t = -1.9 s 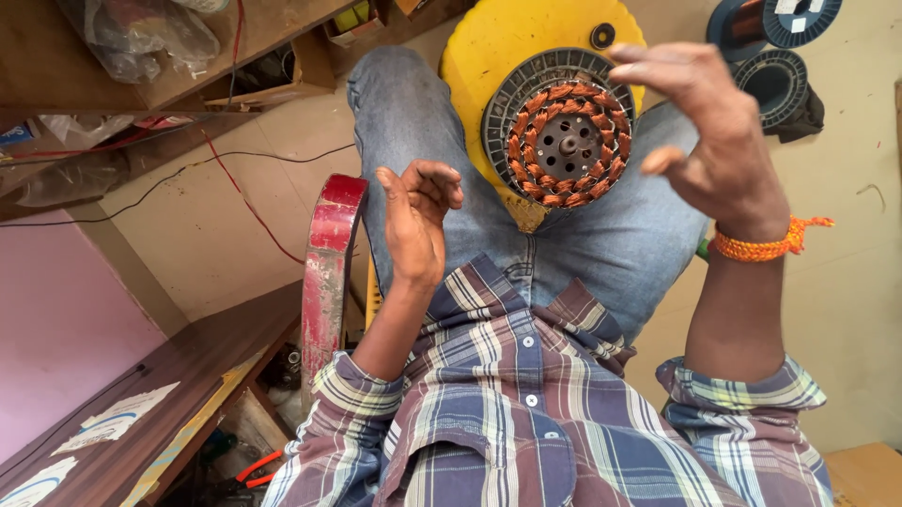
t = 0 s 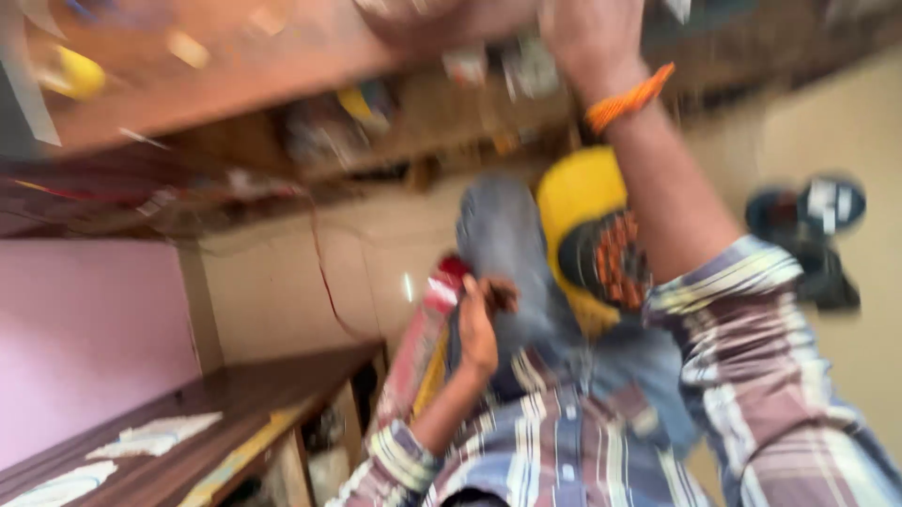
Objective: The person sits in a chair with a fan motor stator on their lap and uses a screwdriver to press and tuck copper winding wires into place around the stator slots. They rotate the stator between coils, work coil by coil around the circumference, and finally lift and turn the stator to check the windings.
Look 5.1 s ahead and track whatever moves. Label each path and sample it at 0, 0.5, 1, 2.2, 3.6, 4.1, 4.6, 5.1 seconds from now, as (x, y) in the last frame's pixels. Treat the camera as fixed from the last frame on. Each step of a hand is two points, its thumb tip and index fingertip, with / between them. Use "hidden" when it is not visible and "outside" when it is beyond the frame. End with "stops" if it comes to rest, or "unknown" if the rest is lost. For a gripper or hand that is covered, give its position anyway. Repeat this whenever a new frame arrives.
green-handled screwdriver: hidden (749, 241) (670, 226) (658, 216) (643, 214) (634, 212) (727, 212) (753, 262)
left hand: (466, 279)/(515, 294) (508, 270)/(543, 288) (558, 259)/(564, 266) (561, 266)/(564, 273) (563, 266)/(564, 273) (568, 262)/(565, 267) (610, 247)/(594, 225) (584, 227)/(577, 217)

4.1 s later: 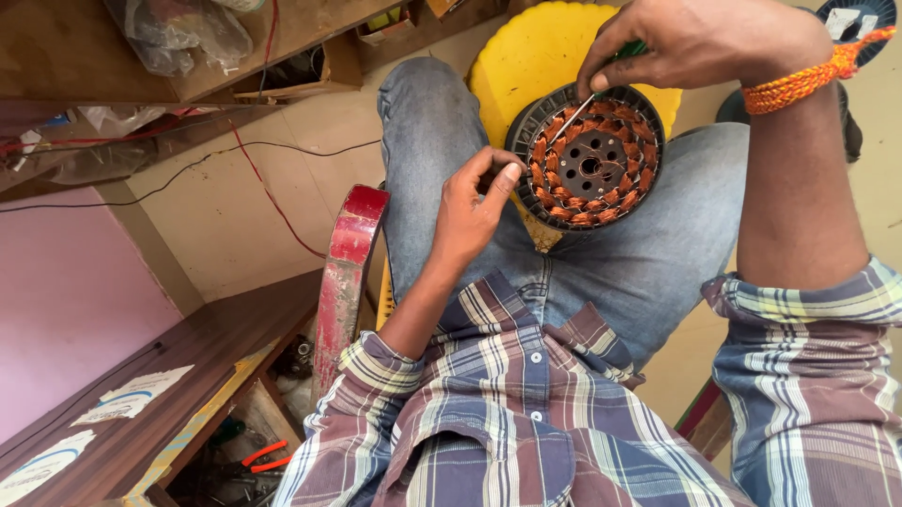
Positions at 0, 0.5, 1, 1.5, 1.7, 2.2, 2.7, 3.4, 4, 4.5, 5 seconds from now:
copper-wound fan stator: (592, 163) (593, 164) (583, 164) (577, 161) (578, 161) (572, 158) (576, 150) (576, 150) (581, 140) stops
green-handled screwdriver: (596, 92) (710, 77) (740, 136) (687, 138) (690, 137) (694, 131) (773, 97) (724, 116) (634, 218) (628, 201) (619, 189)
left hand: (518, 167)/(518, 172) (563, 145)/(544, 119) (532, 122)/(523, 110) (531, 125)/(514, 119) (533, 122)/(513, 120) (527, 121)/(510, 105) (481, 93)/(495, 91) (511, 84)/(515, 62) (560, 209)/(560, 166) stops
right hand: (600, 88)/(591, 72) (706, 74)/(699, 51) (743, 126)/(741, 122) (688, 132)/(688, 123) (687, 129)/(689, 120) (688, 122)/(691, 113) (713, 104)/(730, 73) (695, 119)/(706, 92) (622, 230)/(624, 204) (627, 213)/(623, 191) (621, 195)/(618, 174)

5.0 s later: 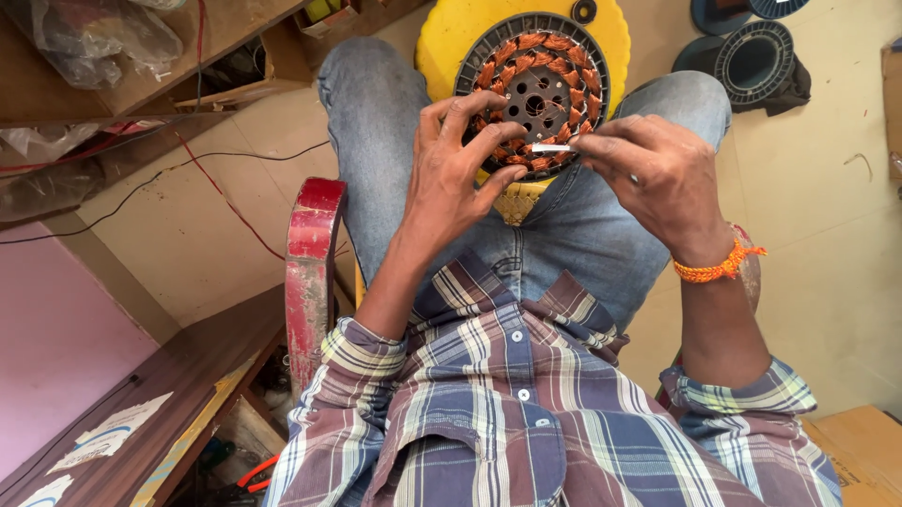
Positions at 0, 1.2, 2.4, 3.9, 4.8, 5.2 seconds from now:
green-handled screwdriver: (585, 152) (626, 136) (577, 175) (580, 173) (607, 167) (591, 167)
left hand: (523, 176)/(517, 137) (517, 165)/(511, 157) (432, 179)/(435, 174) (497, 192)/(497, 166) (485, 203)/(510, 189) (465, 188)/(498, 172)
right hand: (588, 159)/(582, 137) (611, 147)/(619, 125) (576, 191)/(577, 169) (576, 187)/(583, 162) (598, 181)/(605, 152) (585, 182)/(589, 154)

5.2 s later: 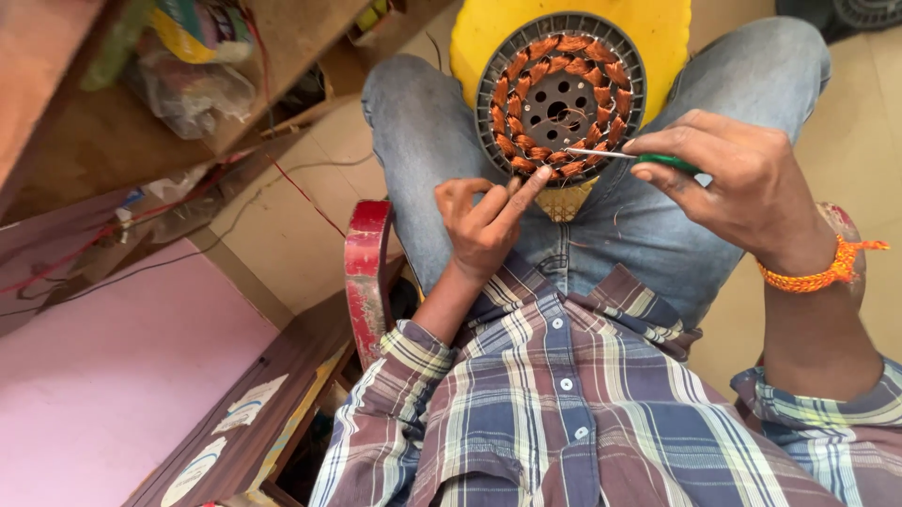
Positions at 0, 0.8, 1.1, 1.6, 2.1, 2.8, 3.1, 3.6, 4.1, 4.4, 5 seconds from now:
green-handled screwdriver: (641, 158) (638, 147) (643, 136) (634, 144) (608, 157) (624, 143) (628, 141) (607, 152) (587, 175) (580, 176) (549, 193)
left hand: (513, 185)/(543, 169) (539, 163)/(473, 120) (544, 164)/(474, 118) (519, 158)/(469, 116) (524, 156)/(469, 119) (465, 148)/(440, 124) (447, 120)/(451, 97) (489, 133)/(484, 102) (489, 151)/(490, 117) (503, 155)/(489, 116) (512, 148)/(489, 113)
right hand: (635, 174)/(637, 144) (629, 163)/(633, 134) (635, 154)/(642, 127) (628, 162)/(632, 133) (604, 174)/(605, 145) (618, 160)/(621, 130) (622, 160)/(625, 131) (598, 166)/(604, 141) (581, 186)/(588, 165) (573, 183)/(575, 160) (544, 205)/(548, 175)

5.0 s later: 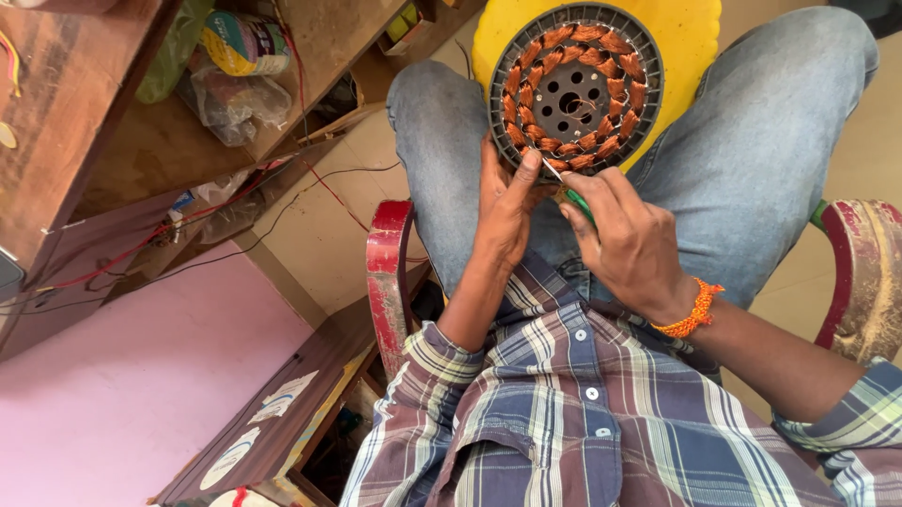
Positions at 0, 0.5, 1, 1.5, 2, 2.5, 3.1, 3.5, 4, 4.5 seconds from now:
copper-wound fan stator: (572, 99) (574, 98) (576, 97) (575, 98) (571, 99) (574, 99) (582, 98) (605, 100) (596, 101) (594, 105)
green-handled screwdriver: (569, 192) (577, 177) (565, 173) (535, 180) (660, 123) (628, 129) (596, 158) (610, 177) (599, 181) (592, 184)
black ribbed plastic spool: (576, 92) (578, 90) (580, 90) (578, 92) (575, 93) (577, 93) (584, 93) (607, 93) (598, 94) (596, 97)
left hand: (533, 147)/(512, 114) (455, 121)/(498, 101) (455, 123)/(502, 105) (449, 125)/(499, 107) (522, 120)/(449, 82) (476, 115)/(441, 81) (511, 65)/(520, 59) (508, 117)/(530, 103) (545, 119)/(510, 76) (508, 120)/(534, 100)
right hand: (565, 204)/(569, 174) (580, 192)/(572, 160) (565, 189)/(564, 156) (545, 201)/(529, 163) (645, 129)/(653, 109) (625, 131)/(638, 79) (594, 164)/(595, 131) (610, 183)/(613, 161) (594, 185)/(593, 161) (585, 190)/(589, 163)

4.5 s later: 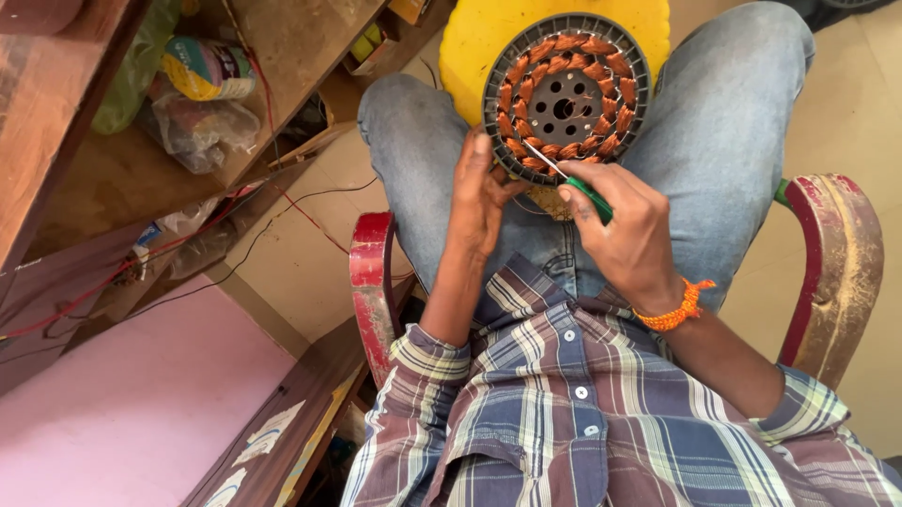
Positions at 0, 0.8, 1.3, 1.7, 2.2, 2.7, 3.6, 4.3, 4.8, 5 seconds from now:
copper-wound fan stator: (565, 106) (561, 105) (555, 107) (558, 104) (555, 110) (569, 119) (550, 125) (549, 121) (553, 121) (567, 121)
green-handled screwdriver: (571, 182) (555, 184) (534, 174) (560, 179) (686, 160) (709, 156) (672, 161) (656, 157) (638, 159) (656, 142)
left hand: (483, 127)/(506, 107) (516, 143)/(499, 113) (492, 121)/(491, 99) (519, 131)/(448, 86) (505, 151)/(430, 72) (509, 148)/(468, 65) (469, 171)/(493, 145) (486, 166)/(494, 149) (496, 166)/(500, 140) (520, 111)/(508, 83)
right hand: (565, 188)/(566, 162) (548, 191)/(551, 166) (532, 197)/(531, 164) (557, 189)/(563, 164) (672, 161)/(690, 148) (704, 160)/(710, 144) (668, 166)/(670, 151) (648, 159)/(650, 144) (639, 162)/(635, 146) (648, 146)/(653, 123)

